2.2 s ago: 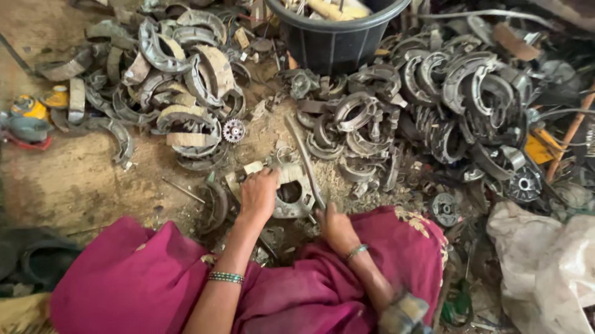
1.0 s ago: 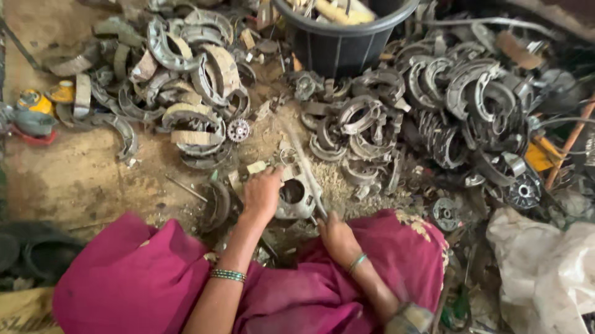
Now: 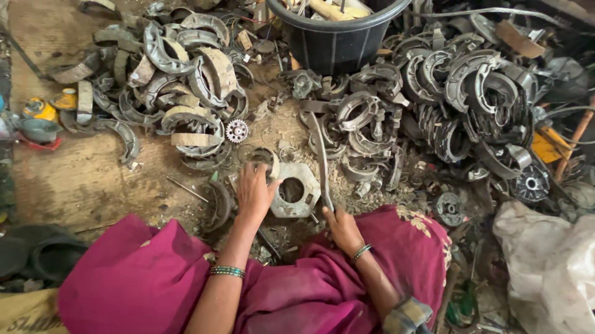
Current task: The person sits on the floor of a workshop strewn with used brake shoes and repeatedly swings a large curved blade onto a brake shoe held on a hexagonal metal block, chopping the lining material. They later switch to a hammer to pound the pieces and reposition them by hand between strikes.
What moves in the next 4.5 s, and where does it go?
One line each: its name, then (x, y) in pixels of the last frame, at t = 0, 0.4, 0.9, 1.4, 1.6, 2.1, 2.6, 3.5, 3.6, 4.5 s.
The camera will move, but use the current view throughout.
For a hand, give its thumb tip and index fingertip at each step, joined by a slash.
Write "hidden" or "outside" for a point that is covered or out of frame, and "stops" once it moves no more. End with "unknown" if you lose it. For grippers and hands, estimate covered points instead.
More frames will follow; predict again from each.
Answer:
large curved blade: (323, 162) (315, 166) (315, 166) (319, 151) (293, 162) (341, 142) (385, 143) (377, 119) (489, 155) (316, 153)
brake shoe with pale lining: (267, 158) (273, 156) (277, 170) (280, 174) (281, 175) (284, 178) (283, 179) (281, 178) stops
left hand: (277, 182)/(265, 169) (263, 166)/(265, 161) (252, 157)/(252, 180) (266, 161)/(263, 183) (272, 162)/(268, 185) (274, 165)/(270, 188) (272, 164)/(267, 188) (270, 162)/(265, 185) (269, 164)/(264, 188) (266, 165)/(259, 186)
right hand: (326, 208)/(330, 207) (321, 211)/(327, 218) (319, 212)/(326, 220) (322, 221)/(328, 213) (307, 224)/(317, 219) (322, 222)/(335, 216) (332, 222)/(339, 218) (342, 216)/(347, 215) (357, 218)/(356, 213) (320, 217)/(328, 214)

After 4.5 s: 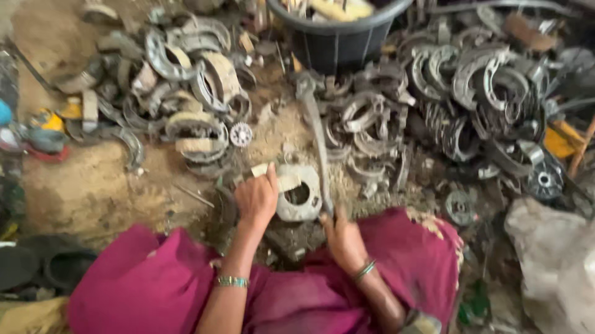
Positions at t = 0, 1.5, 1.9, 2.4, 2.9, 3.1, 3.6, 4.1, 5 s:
large curved blade: (321, 153) (301, 173) (405, 140) (314, 149) (317, 163) (315, 162) (315, 162) (322, 172) (322, 172)
brake shoe with pale lining: (284, 182) (280, 179) (282, 181) (279, 174) (292, 190) (266, 144) (264, 133) (262, 121) (262, 121)
left hand: (271, 167)/(265, 188) (268, 166)/(262, 188) (266, 168)/(262, 188) (259, 163)/(254, 184) (293, 187)/(275, 200) (264, 141)/(254, 150) (231, 151)/(216, 140) (271, 190)/(263, 177) (267, 187)/(259, 173)
right hand: (327, 217)/(334, 215) (310, 218)/(321, 214) (334, 217)/(340, 214) (332, 202)/(343, 195) (344, 197)/(353, 186) (339, 197)/(347, 187) (328, 198)/(336, 187) (390, 164)/(394, 159) (389, 148)/(390, 143)

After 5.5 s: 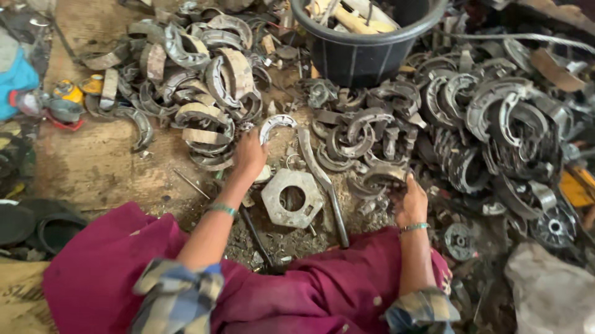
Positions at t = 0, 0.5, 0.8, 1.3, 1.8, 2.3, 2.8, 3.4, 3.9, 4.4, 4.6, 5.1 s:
large curved blade: (323, 181) (323, 181) (323, 181) (323, 181) (323, 181) (323, 181) (323, 181) (323, 181) (323, 181) (321, 173) (323, 172) (316, 168)
brake shoe with pale lining: (273, 122) (259, 103) (181, 90) (189, 94) stops
brake shoe with grey-brown lining: (384, 173) (381, 178) (379, 174) (343, 204) (335, 188) (287, 172) (284, 170) (281, 171) (290, 166) (288, 174) (293, 180) (293, 175)
left hand: (269, 143)/(258, 129) (243, 114)/(240, 110) (200, 100)/(171, 80) (329, 222)/(321, 186) (316, 197)/(326, 191) (282, 193)/(285, 181) (274, 191)/(274, 178) (279, 193)/(274, 181) (285, 177)/(281, 168) (280, 174)/(277, 164) (293, 195)/(284, 174) (290, 187)/(283, 174)
right hand: (410, 176)/(401, 175) (406, 176)/(397, 177) (403, 174)/(393, 172) (371, 195)/(360, 197) (368, 195)/(355, 195) (467, 253)/(462, 251) (435, 302)/(461, 301) (434, 308)/(434, 295) (449, 268)/(462, 260) (332, 217)/(345, 202) (336, 216)/(347, 205) (325, 210)/(334, 200)

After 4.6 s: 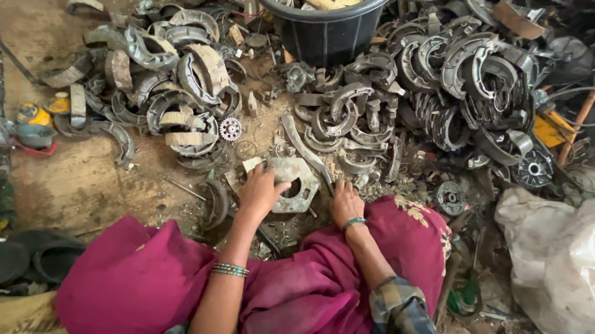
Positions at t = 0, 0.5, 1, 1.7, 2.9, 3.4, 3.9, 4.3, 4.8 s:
large curved blade: (311, 158) (305, 155) (290, 167) (416, 111) (475, 157) (494, 157) (442, 115) (314, 142) (311, 161)
left hand: (286, 185)/(273, 167) (282, 178)/(273, 166) (284, 176)/(271, 169) (279, 176)/(272, 162) (278, 177)/(275, 166) (278, 177)/(276, 164) (277, 174)/(277, 164) stops
right hand: (331, 199)/(340, 186) (320, 195)/(327, 184) (310, 206)/(320, 205) (339, 191)/(343, 187) (354, 183)/(361, 178) (380, 188)/(376, 181) (362, 180)/(364, 177) (321, 194)/(332, 189) (319, 200)/(322, 197)

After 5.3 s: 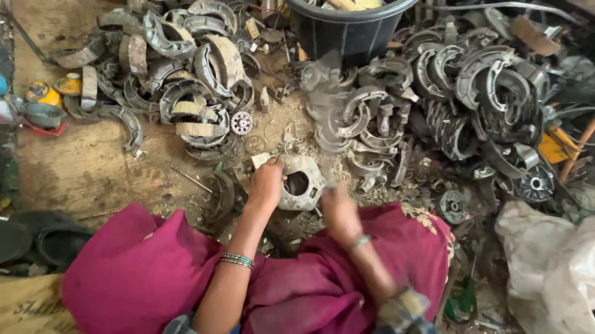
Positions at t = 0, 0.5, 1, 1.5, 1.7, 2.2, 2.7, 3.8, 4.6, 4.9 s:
large curved blade: (324, 130) (477, 173) (495, 160) (414, 96) (438, 111) (491, 128) (422, 101) (338, 142) (499, 151) (322, 155)
right hand: (323, 191)/(331, 188) (360, 187)/(364, 182) (379, 186)/(379, 179) (360, 182)/(362, 180) (353, 182)/(356, 182) (370, 182)/(372, 180) (365, 176)/(368, 172) (333, 197)/(342, 188) (377, 195)/(376, 188) (323, 202)/(335, 199)

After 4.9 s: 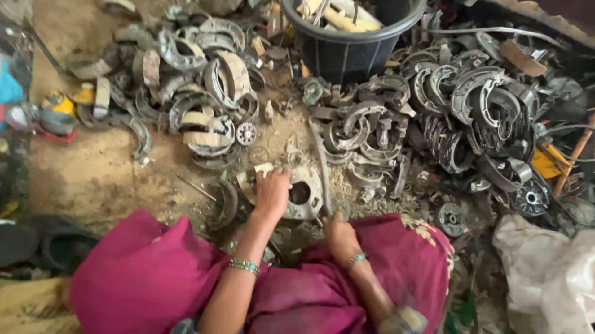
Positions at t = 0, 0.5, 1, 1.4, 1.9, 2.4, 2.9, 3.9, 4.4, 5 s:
large curved blade: (323, 167) (323, 146) (449, 153) (407, 121) (321, 148) (322, 174) (310, 166) (474, 149) (333, 165) (317, 175)
brake shoe with grey-brown lining: (295, 174) (295, 175) (295, 175) (296, 176) (295, 174) (295, 173) (295, 174) (295, 174) (294, 175) (286, 160)
left hand: (289, 183)/(288, 174) (288, 183)/(288, 178) (285, 183)/(287, 177) (288, 182)/(290, 181) (286, 185)/(290, 175) (281, 179)/(284, 171) (282, 180)/(285, 175) (284, 183)/(284, 173) (288, 188)/(287, 166) (288, 171)/(285, 155)
right hand: (323, 213)/(336, 211) (329, 212)/(338, 210) (349, 203)/(351, 199) (358, 200)/(361, 201) (327, 210)/(339, 206) (325, 214)/(332, 212) (319, 216)/(329, 214) (365, 213)/(363, 208) (331, 214)/(335, 215) (320, 216)/(326, 219)

